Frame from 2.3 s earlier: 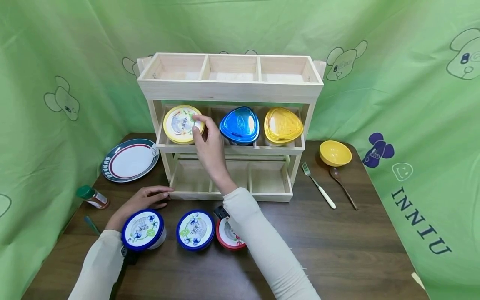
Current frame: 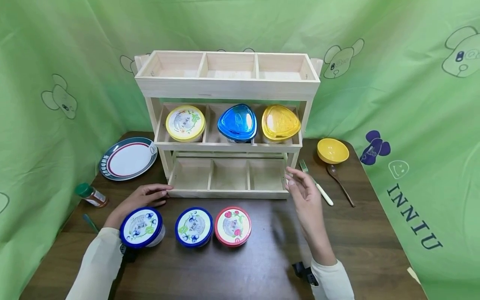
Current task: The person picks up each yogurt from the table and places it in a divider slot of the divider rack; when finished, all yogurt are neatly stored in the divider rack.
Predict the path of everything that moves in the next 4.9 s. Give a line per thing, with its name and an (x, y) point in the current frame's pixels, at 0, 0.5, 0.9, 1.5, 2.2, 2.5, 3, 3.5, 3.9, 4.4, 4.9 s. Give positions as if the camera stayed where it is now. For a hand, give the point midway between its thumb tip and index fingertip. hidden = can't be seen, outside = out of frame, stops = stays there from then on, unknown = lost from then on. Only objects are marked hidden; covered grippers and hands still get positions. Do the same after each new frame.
strawberry yogurt cup with red-rimmed lid: (233, 226) (233, 226) (233, 226) (232, 226) (247, 225) (265, 223) (295, 209) (303, 193) (297, 182) (285, 176) (273, 174)
right hand: (293, 176) (279, 201) (261, 216) (242, 225) (259, 224) (278, 219) (310, 207) (317, 191) (312, 180) (299, 175) (287, 173)

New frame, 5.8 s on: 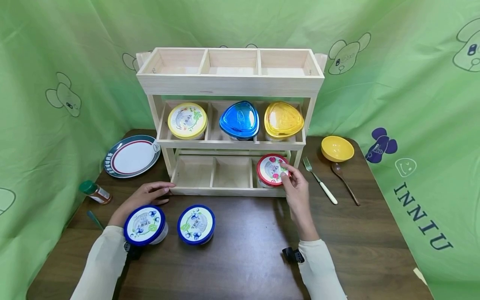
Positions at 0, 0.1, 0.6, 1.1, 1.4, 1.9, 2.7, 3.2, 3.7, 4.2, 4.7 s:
blueberry yogurt cup with blue-rimmed lid: (196, 224) (196, 224) (196, 224) (196, 224) (196, 224) (196, 224) (196, 224) (196, 225) (213, 226) (241, 212) (254, 194)
right hand: (286, 170) (285, 170) (292, 172) (297, 176) (282, 181) (252, 191) (214, 214) (202, 225) (223, 221) (253, 210) (267, 195)

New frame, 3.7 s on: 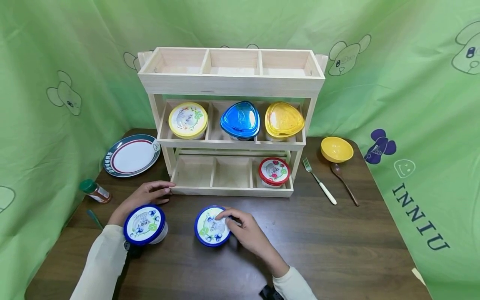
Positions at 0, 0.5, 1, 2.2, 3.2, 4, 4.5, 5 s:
blueberry yogurt cup with blue-rimmed lid: (213, 226) (241, 212) (254, 194) (235, 168) (229, 171) (233, 171) stops
right hand: (223, 221) (253, 210) (267, 195) (246, 170) (239, 171) (242, 176) (225, 186) (197, 201)

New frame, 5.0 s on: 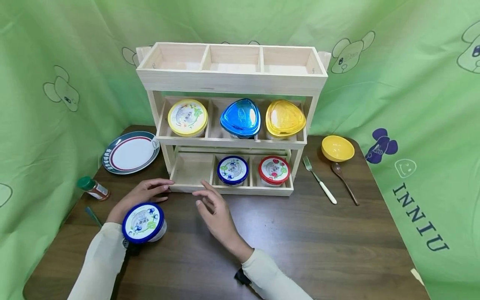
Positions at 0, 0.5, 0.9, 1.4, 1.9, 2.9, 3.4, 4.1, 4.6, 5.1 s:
blueberry yogurt cup with blue-rimmed lid: (143, 223) (143, 223) (143, 222) (143, 224) (165, 226) (212, 193) (208, 184) (189, 172) (190, 167) (192, 165)
right hand: (196, 199) (165, 216) (154, 223) (150, 229) (173, 226) (222, 196) (218, 186) (198, 174) (197, 169) (197, 175)

